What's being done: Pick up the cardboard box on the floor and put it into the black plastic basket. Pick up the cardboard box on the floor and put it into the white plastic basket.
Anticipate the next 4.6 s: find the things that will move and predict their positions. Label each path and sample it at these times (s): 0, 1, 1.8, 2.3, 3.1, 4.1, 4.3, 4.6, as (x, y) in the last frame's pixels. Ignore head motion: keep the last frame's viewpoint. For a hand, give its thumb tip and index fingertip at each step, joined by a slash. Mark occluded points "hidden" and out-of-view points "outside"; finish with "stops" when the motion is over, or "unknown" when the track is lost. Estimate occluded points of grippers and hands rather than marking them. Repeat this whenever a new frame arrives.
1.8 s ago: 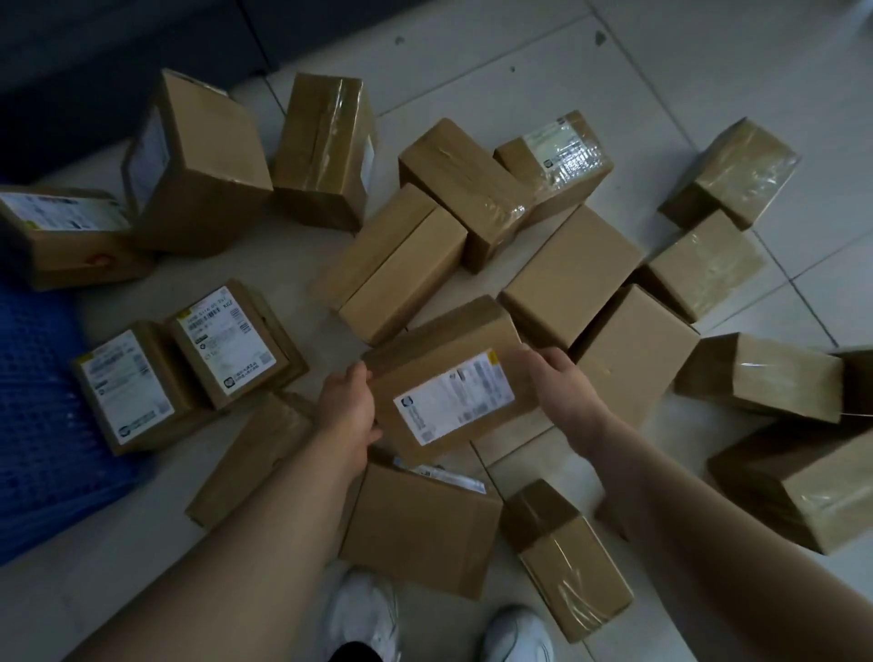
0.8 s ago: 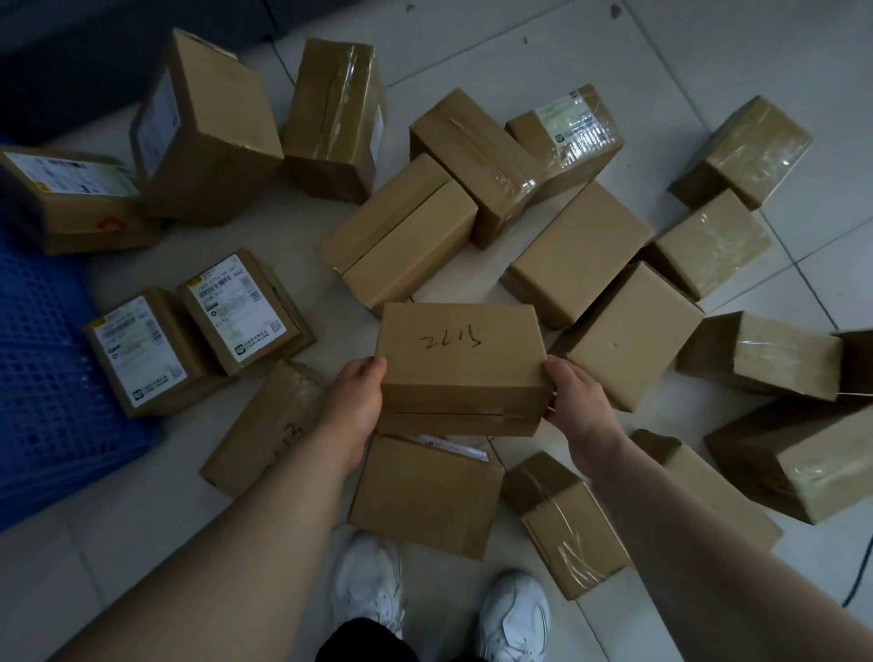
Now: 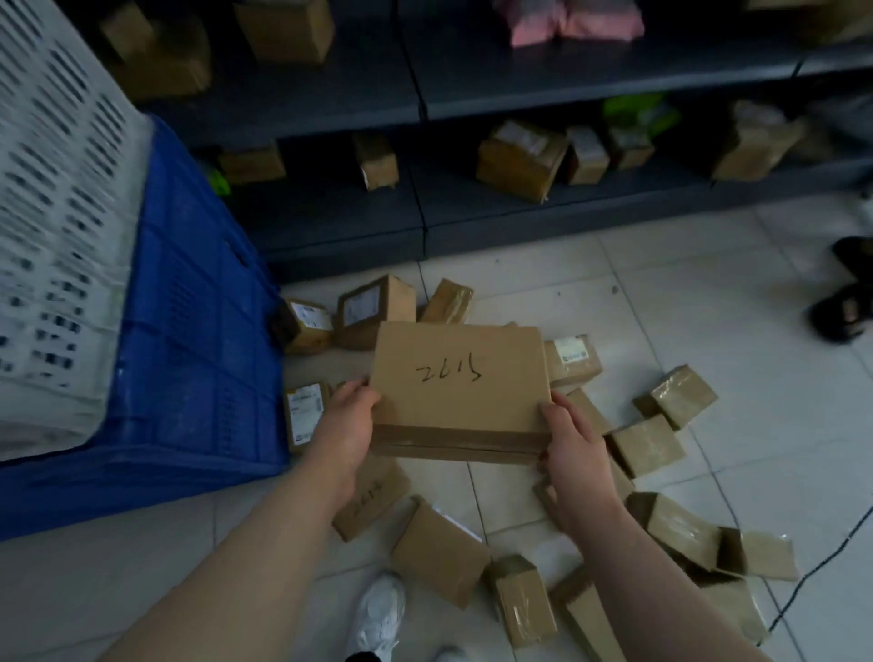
cardboard box marked 2615: (460, 390) hidden hidden outside outside hidden hidden hidden

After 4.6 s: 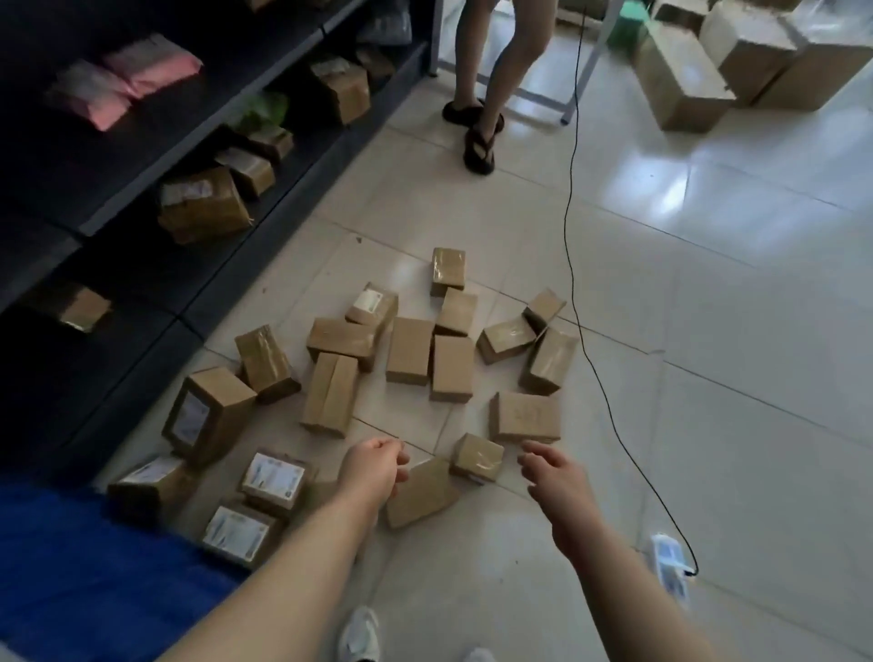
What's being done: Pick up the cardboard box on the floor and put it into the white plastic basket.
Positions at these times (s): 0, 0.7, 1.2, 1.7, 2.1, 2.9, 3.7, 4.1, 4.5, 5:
small taped cardboard box with label over its edge: (477, 457) (477, 443) (463, 439) (415, 435) (411, 438) (411, 438) (411, 438) (411, 438) (411, 438) (396, 428)
small cardboard box with large white label: (277, 482) (277, 482) (277, 482) (277, 482) (277, 482) (273, 482) (311, 423) (398, 409) (407, 414) (392, 398)
left hand: (395, 441)/(407, 450) (459, 427)/(466, 427) (438, 431)/(443, 435) (392, 423)/(397, 423) (316, 435)/(323, 437) (242, 477)/(226, 468) (271, 432)/(277, 432) (369, 414)/(371, 418) (391, 422)/(384, 424) (374, 407)/(379, 402)
right hand: (523, 460)/(516, 447) (492, 430)/(497, 420) (489, 430)/(491, 424) (443, 427)/(440, 429) (364, 423)/(359, 424) (310, 468)/(305, 461) (328, 410)/(336, 385) (413, 394)/(418, 375) (421, 414)/(434, 398) (410, 407)/(406, 407)

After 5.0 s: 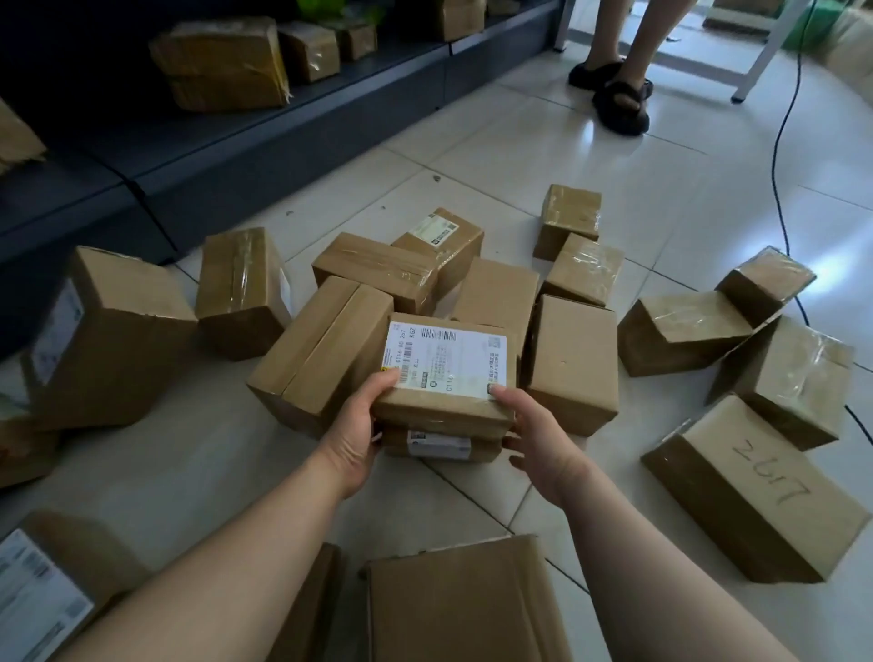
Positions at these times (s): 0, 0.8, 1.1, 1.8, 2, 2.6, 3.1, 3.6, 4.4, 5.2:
small cardboard box with large white label: (55, 587) (55, 587) (55, 587) (55, 587) (55, 587) (55, 587) (55, 587) (55, 587) (55, 587) (19, 600)

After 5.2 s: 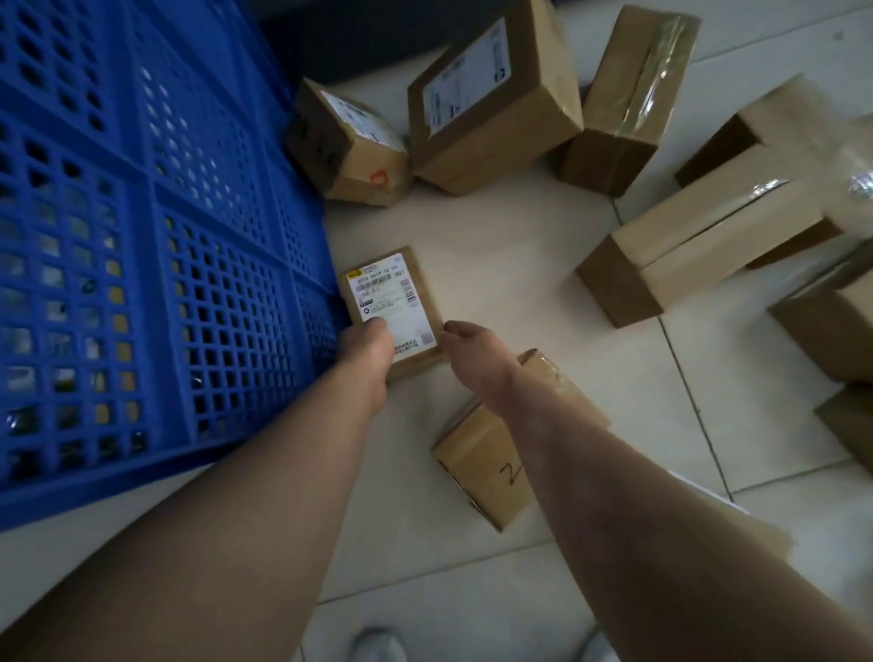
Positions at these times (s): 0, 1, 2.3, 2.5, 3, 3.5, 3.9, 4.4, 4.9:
small cardboard box with large white label: (394, 311) (514, 247) (507, 288) (507, 288) (507, 288) (495, 301) (507, 253) hidden hidden
labeled cardboard box with red mark: (348, 143) (348, 143) (357, 156) (404, 179) (490, 229) (470, 217) (504, 110) hidden hidden
left hand: (380, 326)/(392, 325) (470, 253)/(490, 262) (339, 143)/(302, 191) (360, 157)/(337, 191) (466, 207)/(478, 227) (459, 227)/(470, 240) (466, 125)/(503, 143) unknown
right hand: (444, 335)/(439, 330) (552, 261)/(546, 270) (414, 140)/(399, 170) (449, 131)/(440, 128) (538, 212)/(535, 234) (515, 220)/(499, 243) (569, 122)/(529, 149) unknown

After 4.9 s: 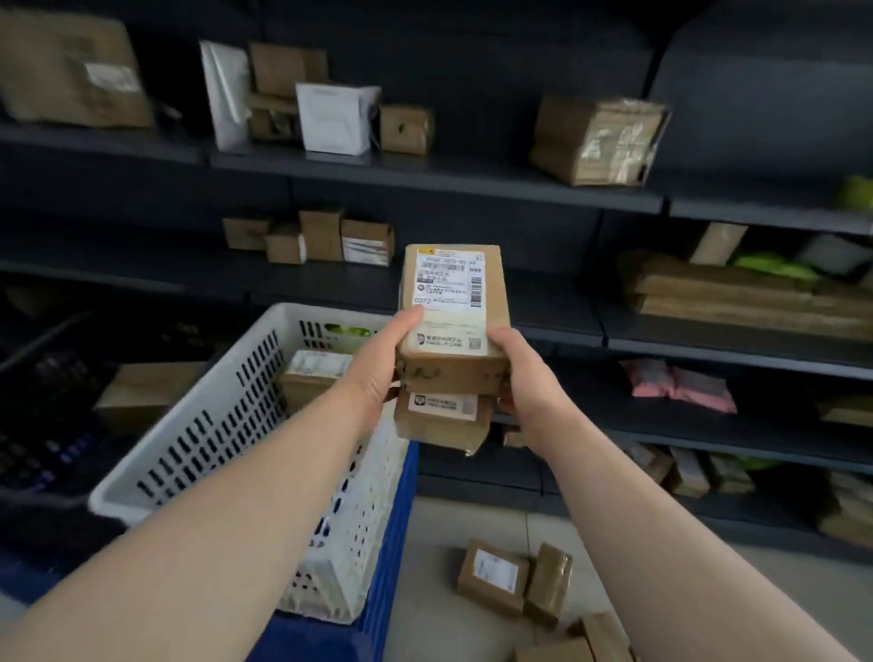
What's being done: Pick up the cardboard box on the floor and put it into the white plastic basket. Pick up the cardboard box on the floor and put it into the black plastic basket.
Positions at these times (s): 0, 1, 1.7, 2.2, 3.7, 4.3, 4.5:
small cardboard box with large white label: (443, 416) (290, 489) (290, 482) (290, 482) hidden hidden hidden
labeled cardboard box with red mark: (452, 317) (292, 422) (287, 428) (287, 428) hidden hidden hidden
left hand: (427, 306)/(449, 325) (266, 425)/(264, 428) (358, 386)/(367, 385) (580, 640)/(592, 655) outside outside outside
right hand: (492, 330)/(471, 344) (298, 435)/(304, 435) (418, 419)/(421, 407) outside outside outside outside

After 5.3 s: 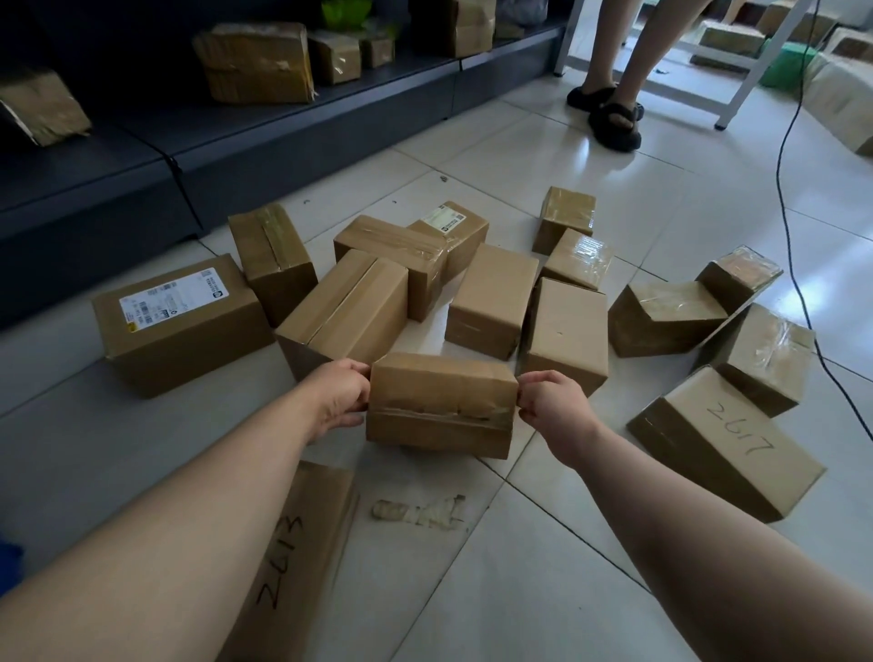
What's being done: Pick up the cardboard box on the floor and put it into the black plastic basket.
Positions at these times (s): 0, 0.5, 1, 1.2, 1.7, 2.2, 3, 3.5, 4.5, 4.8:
wide plain cardboard box with side label: (442, 405) (429, 446) (429, 446) (429, 446) (429, 446) (429, 446) (450, 408) hidden hidden hidden
cardboard box marked 2613: (289, 562) (289, 562) (269, 559) (261, 497) (445, 366) (434, 382) (455, 333) hidden hidden hidden
left hand: (361, 404)/(379, 377) (326, 401)/(314, 395) (219, 552)/(188, 608) (195, 459)/(172, 510) (384, 312)/(363, 319) (413, 377)/(385, 395) (400, 319)/(391, 350) unknown
right hand: (521, 402)/(513, 386) (428, 397)/(427, 390) (305, 476)/(316, 467) (303, 397)/(315, 413) (533, 332)/(520, 359) (494, 371)/(493, 388) (533, 303)/(522, 330) unknown

